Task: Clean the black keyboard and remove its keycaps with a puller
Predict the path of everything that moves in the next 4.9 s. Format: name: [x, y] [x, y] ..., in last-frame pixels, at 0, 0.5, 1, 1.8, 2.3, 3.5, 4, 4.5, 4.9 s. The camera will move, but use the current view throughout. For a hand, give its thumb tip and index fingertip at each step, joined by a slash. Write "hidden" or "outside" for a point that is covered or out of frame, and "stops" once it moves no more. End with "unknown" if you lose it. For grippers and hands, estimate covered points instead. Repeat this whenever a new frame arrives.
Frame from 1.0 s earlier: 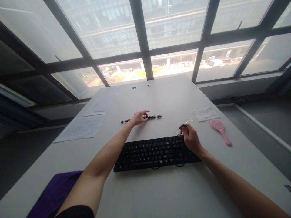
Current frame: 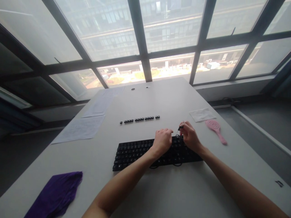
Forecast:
wire keycap puller: [181, 127] [179, 131] [183, 128] [185, 125] [184, 125] [183, 126] [183, 125] [190, 120] [166, 128]
black keycap: hidden hidden [177, 135] [167, 121] [162, 116] stops
left hand: [171, 134]/[174, 134] [179, 140]/[179, 138] [180, 136]/[180, 134] [168, 123]/[169, 120] [161, 117]/[164, 113] [161, 118]/[163, 111] [160, 119]/[163, 111] [136, 129]/[139, 126] [112, 150]/[117, 148]
right hand: [181, 128]/[180, 132] [180, 133]/[179, 137] [183, 128]/[182, 132] [185, 124]/[183, 129] [183, 125]/[183, 129] [183, 125]/[182, 129] [183, 125]/[182, 129] [191, 119]/[188, 124] [165, 130]/[163, 132]

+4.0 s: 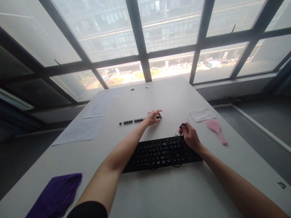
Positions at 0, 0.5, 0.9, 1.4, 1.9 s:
wire keycap puller: [182, 126] [190, 120] [164, 129] [116, 147] [114, 153]
left hand: [160, 119]/[163, 112] [135, 131]/[137, 127] [111, 151]/[115, 150] [112, 158]/[116, 157] [113, 159]/[116, 156]
right hand: [182, 125]/[181, 130] [190, 119]/[187, 124] [163, 131]/[161, 133] [116, 150]/[117, 155] [116, 156]/[114, 159]

